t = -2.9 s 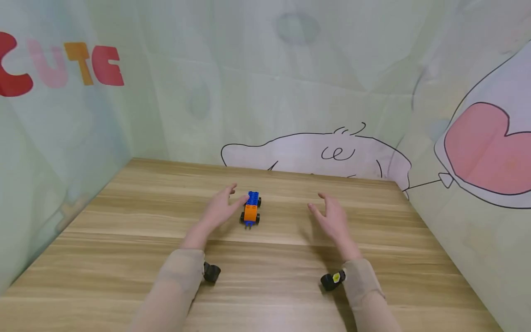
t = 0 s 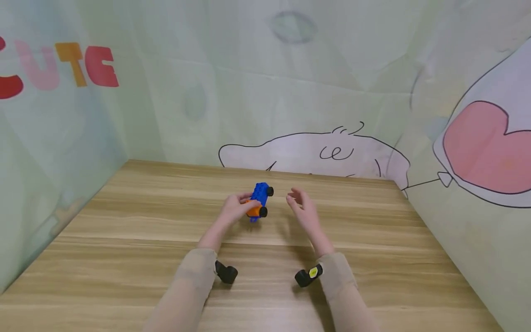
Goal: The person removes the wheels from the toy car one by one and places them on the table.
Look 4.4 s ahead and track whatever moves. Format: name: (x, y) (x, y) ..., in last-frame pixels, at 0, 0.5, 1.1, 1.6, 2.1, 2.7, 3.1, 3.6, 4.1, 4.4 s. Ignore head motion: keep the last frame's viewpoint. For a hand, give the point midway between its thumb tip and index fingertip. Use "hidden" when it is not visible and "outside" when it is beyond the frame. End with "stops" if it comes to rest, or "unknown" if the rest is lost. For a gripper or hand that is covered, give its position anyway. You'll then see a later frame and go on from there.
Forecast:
blue and orange toy car: (259, 201) (263, 205) (267, 207) (268, 209) (262, 212) stops
black toy wheel: (270, 191) (275, 195) (280, 198) (279, 199) (272, 201) (271, 203) (272, 202) stops
black toy wheel: (263, 211) (266, 215) (268, 219) (267, 221) (261, 225) (263, 228) stops
left hand: (247, 197) (251, 200) (254, 202) (258, 204) (257, 206) (259, 209) stops
right hand: (279, 191) (275, 196) (273, 199) (271, 199) (265, 202) stops

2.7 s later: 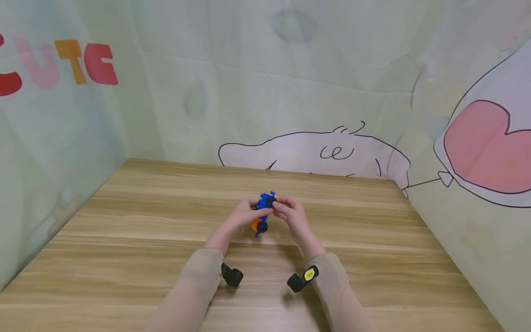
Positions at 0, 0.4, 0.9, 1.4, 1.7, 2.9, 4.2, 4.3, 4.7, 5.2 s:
black toy wheel: (271, 202) (272, 201) (275, 202) (275, 205) (276, 203) (278, 204) hidden hidden (288, 193) (292, 198)

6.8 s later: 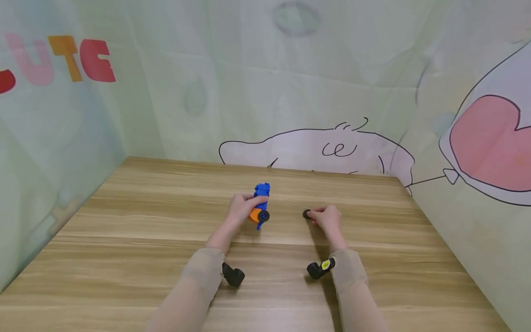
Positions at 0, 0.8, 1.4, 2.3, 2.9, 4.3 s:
right hand: (299, 212) (286, 203) (262, 208) stops

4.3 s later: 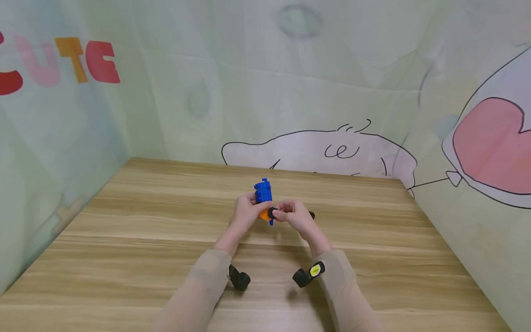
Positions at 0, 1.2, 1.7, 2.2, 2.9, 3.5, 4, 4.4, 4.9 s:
blue and orange toy car: (265, 200) (264, 201) (249, 195) (251, 194) (253, 193) (256, 195) (258, 196) stops
black toy wheel: (272, 213) (271, 214) (291, 195) (300, 200) (299, 210) (297, 214) stops
left hand: (260, 197) (258, 197) (241, 193) (244, 192) (246, 191) (250, 192) (251, 193) (252, 194) (255, 195)
right hand: (263, 211) (262, 212) (284, 194) (292, 200) (291, 208) (290, 211) (291, 209) (290, 205) (288, 203)

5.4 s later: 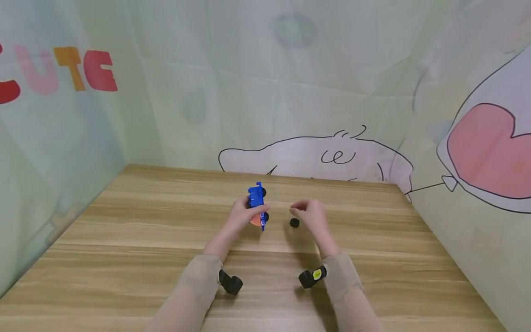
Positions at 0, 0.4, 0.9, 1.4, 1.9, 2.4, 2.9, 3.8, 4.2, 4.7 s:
blue and orange toy car: (257, 206) (260, 208) (263, 207) (265, 203) (270, 207) (271, 208) (271, 207) (283, 199) (279, 197) (272, 199)
left hand: (253, 201) (256, 203) (257, 202) (259, 202) (262, 207) (264, 208) (264, 208) (256, 197) stops
right hand: (281, 208) (276, 207) (276, 200) (273, 196) (267, 202) (269, 202) (269, 200) (281, 191) (275, 192) (266, 198)

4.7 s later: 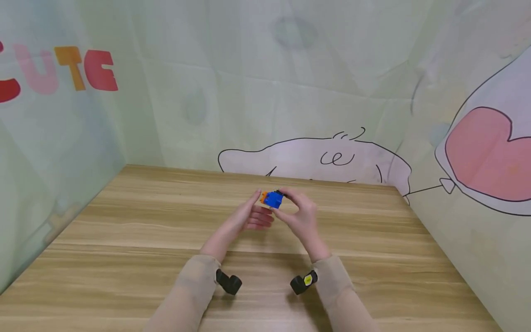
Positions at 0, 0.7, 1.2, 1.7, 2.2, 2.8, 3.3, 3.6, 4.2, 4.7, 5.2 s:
blue and orange toy car: (271, 199) (265, 203) (262, 201) (262, 200) (262, 200) (262, 203) stops
right hand: (266, 198) (258, 208) (256, 210) (270, 196) (268, 202) (263, 212) (259, 214) stops

